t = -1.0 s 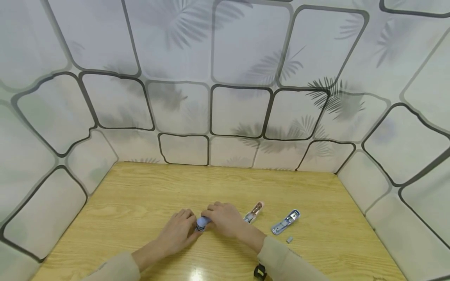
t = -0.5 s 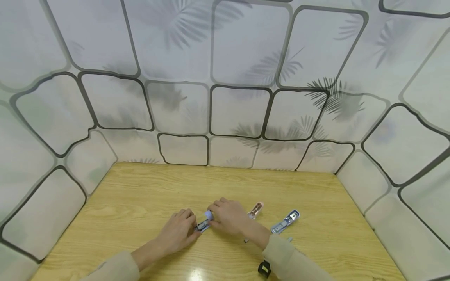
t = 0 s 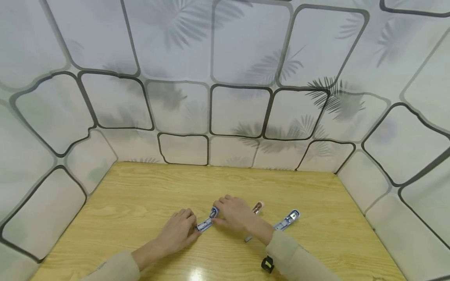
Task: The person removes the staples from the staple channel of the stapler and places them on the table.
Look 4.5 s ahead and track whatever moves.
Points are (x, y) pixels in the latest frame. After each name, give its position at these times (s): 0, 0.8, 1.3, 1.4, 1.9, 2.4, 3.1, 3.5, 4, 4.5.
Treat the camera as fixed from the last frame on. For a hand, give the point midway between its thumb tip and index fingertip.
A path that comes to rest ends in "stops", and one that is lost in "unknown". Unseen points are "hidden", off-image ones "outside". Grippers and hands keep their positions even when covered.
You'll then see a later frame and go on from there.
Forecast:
right hand: (214, 214) (218, 213) (223, 213) (225, 213) (222, 216) (212, 219) (202, 225) (202, 226) (202, 226) (207, 223)

